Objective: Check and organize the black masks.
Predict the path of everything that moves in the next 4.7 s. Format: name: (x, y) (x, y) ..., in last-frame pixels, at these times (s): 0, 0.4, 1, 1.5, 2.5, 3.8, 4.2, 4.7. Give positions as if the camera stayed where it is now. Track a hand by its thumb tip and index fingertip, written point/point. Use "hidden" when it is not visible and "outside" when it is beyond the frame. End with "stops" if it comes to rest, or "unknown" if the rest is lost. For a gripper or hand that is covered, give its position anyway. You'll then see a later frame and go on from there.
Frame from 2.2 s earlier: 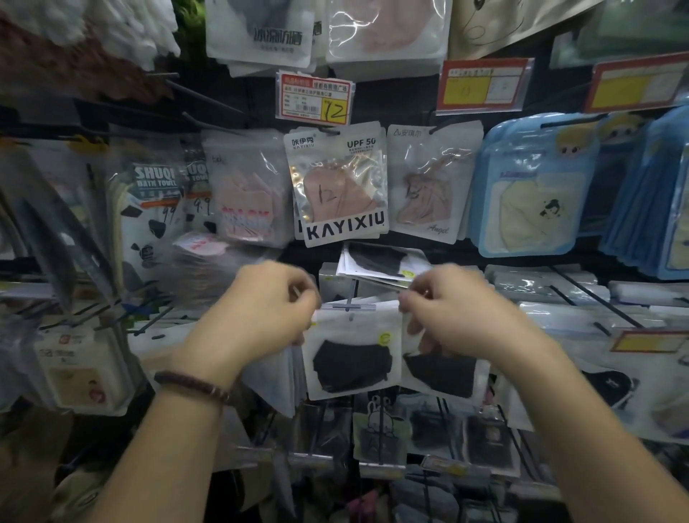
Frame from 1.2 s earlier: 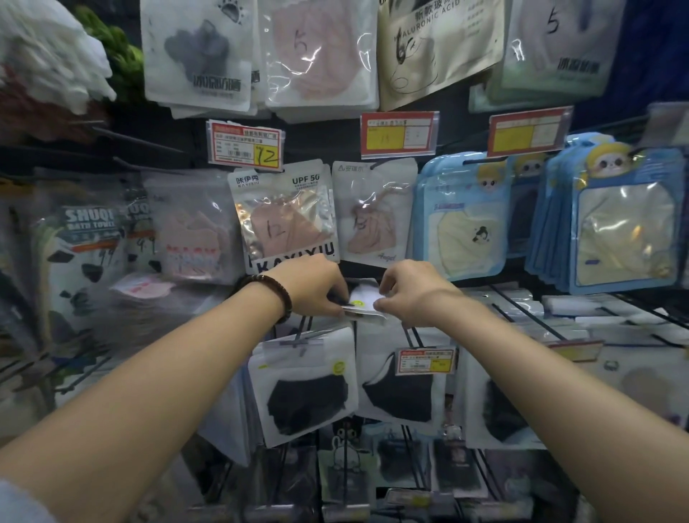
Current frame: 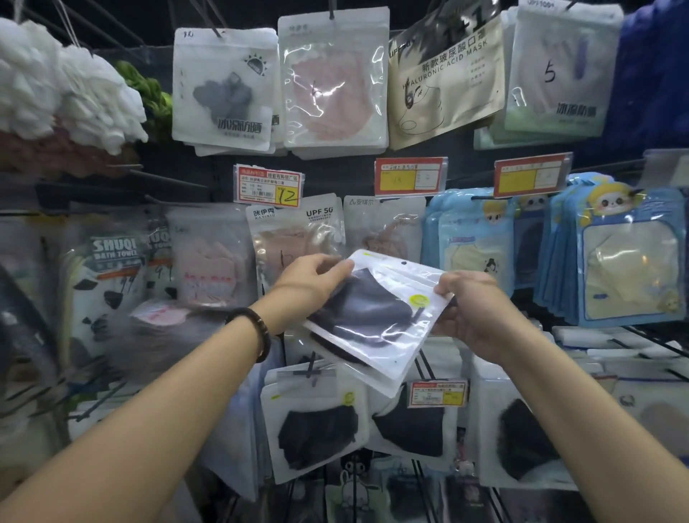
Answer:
black mask in white pouch: (374, 311) (360, 324) (346, 336) (332, 404) (313, 444) (318, 424) stops
black mask in white pouch: hidden hidden hidden hidden (359, 337) (359, 337) (359, 337) (378, 338)
left hand: (351, 262)/(349, 272) (327, 274)/(332, 280) (300, 278)/(303, 272) (270, 352)/(279, 342) (260, 397)/(255, 391) (285, 414)/(277, 386) (260, 372)/(267, 379) (363, 352)/(361, 334)
right hand: (436, 294)/(422, 291) (415, 285)/(403, 284) (387, 265)/(381, 266) (385, 337)/(377, 338) (356, 387)/(351, 392) (354, 400)/(362, 393) (358, 387)/(360, 410) (399, 317)/(396, 321)

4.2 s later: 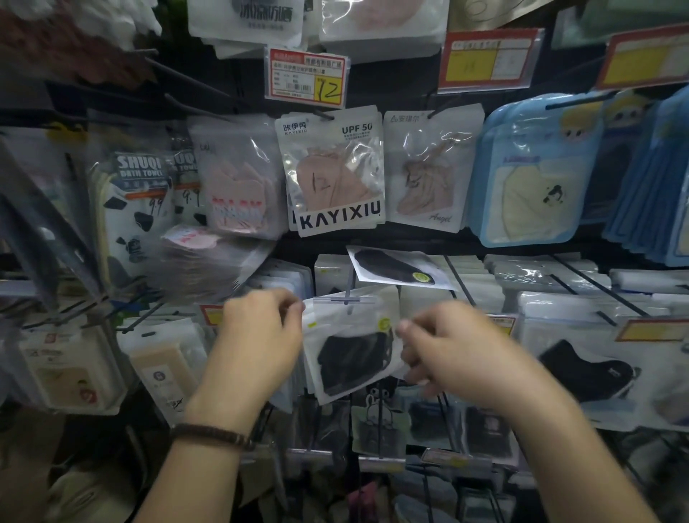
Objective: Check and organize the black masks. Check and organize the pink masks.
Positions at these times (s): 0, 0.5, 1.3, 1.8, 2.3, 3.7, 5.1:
black mask in white pouch: (398, 267) (418, 270) (406, 226) (389, 227) (343, 343) (356, 349) (332, 352)
left hand: (295, 295)/(302, 303) (401, 283)/(399, 265) (372, 206)/(379, 202) (369, 230)/(363, 235) (290, 298)/(286, 279) (319, 339)/(313, 316) (198, 258)/(207, 234)
right hand: (400, 315)/(400, 338) (445, 247)/(440, 252) (450, 227)/(442, 251) (433, 215)/(414, 222) (386, 292)/(377, 287) (390, 310)/(403, 315) (219, 266)/(233, 243)

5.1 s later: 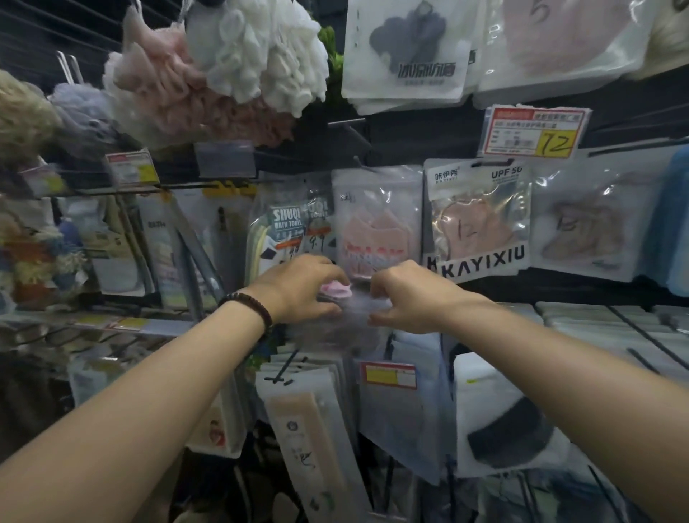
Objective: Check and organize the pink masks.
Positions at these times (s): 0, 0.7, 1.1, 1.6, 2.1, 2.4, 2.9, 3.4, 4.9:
left hand: (342, 308)/(347, 283) (340, 302)/(355, 293) (339, 299)/(353, 293) (342, 286)/(336, 286) (338, 290)/(342, 286) (340, 291)/(345, 285) (332, 286)/(337, 282) (312, 314)/(322, 308) (283, 283)/(296, 277)
right hand: (367, 318)/(375, 293) (378, 318)/(379, 304) (387, 305)/(383, 305) (378, 308)/(382, 297) (365, 309)/(379, 301) (367, 301)/(378, 297) (366, 293)/(382, 290) (375, 293)/(370, 298) (389, 280)/(410, 273)

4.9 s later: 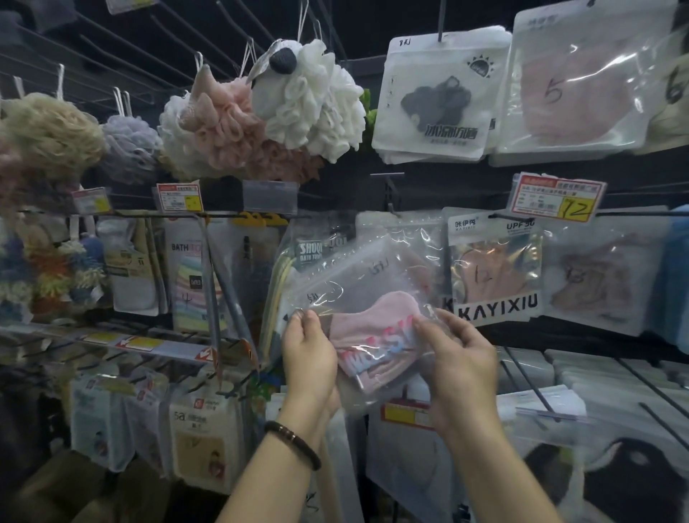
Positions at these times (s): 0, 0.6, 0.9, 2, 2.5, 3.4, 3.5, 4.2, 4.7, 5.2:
pink masks in clear pouches: (366, 324) (408, 320) (406, 318) (419, 315) (408, 322) (389, 290) (389, 286) (392, 289) (390, 283) (396, 277)
left hand: (309, 314)/(320, 309) (327, 283)/(346, 293) (342, 289)/(337, 274) (344, 299)/(352, 317) (329, 288)/(336, 307) (358, 205)/(350, 231) (356, 203)/(357, 232) (355, 215)/(359, 236) (356, 221)/(347, 229) (328, 344)/(327, 332)
right hand: (415, 319)/(433, 314) (432, 321)/(442, 317) (427, 316)/(441, 301) (438, 320)/(450, 303) (440, 336)/(435, 332) (413, 202)/(412, 211) (417, 198)/(417, 206) (411, 207)/(415, 218) (418, 227)/(443, 206) (363, 378)/(374, 376)

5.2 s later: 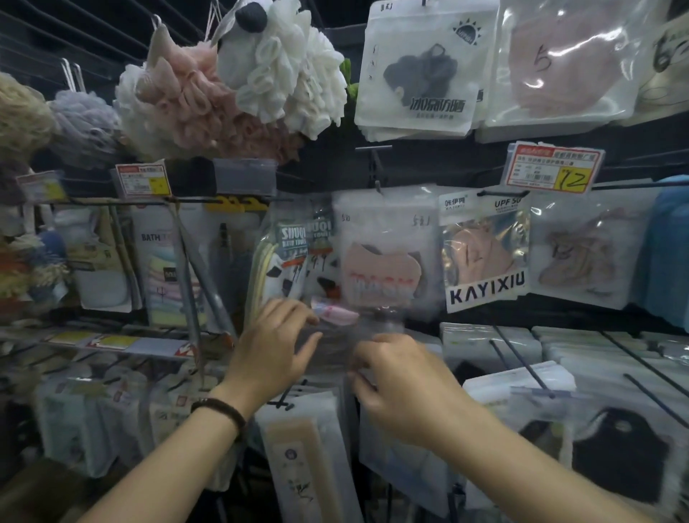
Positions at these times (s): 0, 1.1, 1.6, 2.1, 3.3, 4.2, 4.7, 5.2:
pink masks in clear pouches: (339, 317) (350, 327) (353, 353) (302, 431) (336, 372) (326, 366) (335, 369) (324, 350)
left hand: (315, 334)/(312, 322) (325, 321)/(327, 320) (321, 372)/(323, 363) (273, 392)/(267, 362) (248, 357)/(252, 348) (246, 372)/(265, 371) (245, 353)/(257, 374) (281, 270)/(283, 288)
right hand: (353, 368)/(364, 365) (368, 363)/(367, 366) (376, 364)/(349, 371) (351, 427)/(338, 432) (356, 383)/(357, 371) (355, 380)/(362, 352) (364, 384)/(369, 368) (350, 289)/(360, 276)

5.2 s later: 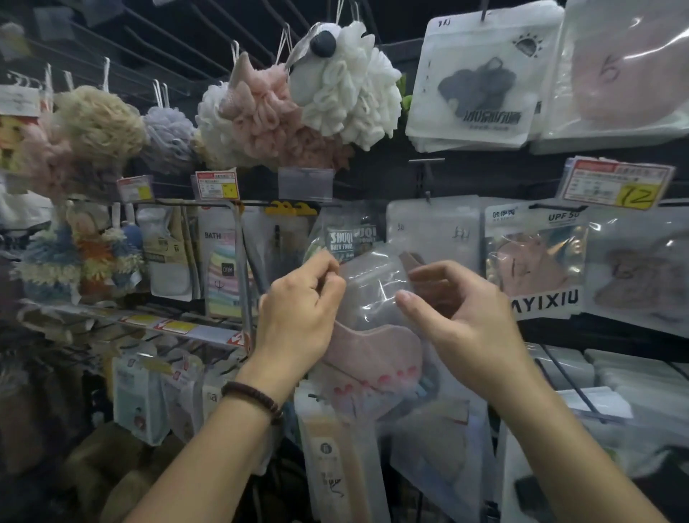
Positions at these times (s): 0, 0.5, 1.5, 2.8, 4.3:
pink masks in clear pouches: (371, 345) (400, 305) (424, 275) (427, 268) (427, 268)
left hand: (334, 269)/(336, 285) (371, 219)/(365, 231) (383, 196)/(391, 214) (365, 299)/(355, 295) (364, 337)/(365, 330)
right hand: (399, 290)/(409, 279) (434, 220)/(432, 230) (449, 184)/(451, 199) (422, 328)/(429, 330) (347, 395)/(367, 370)

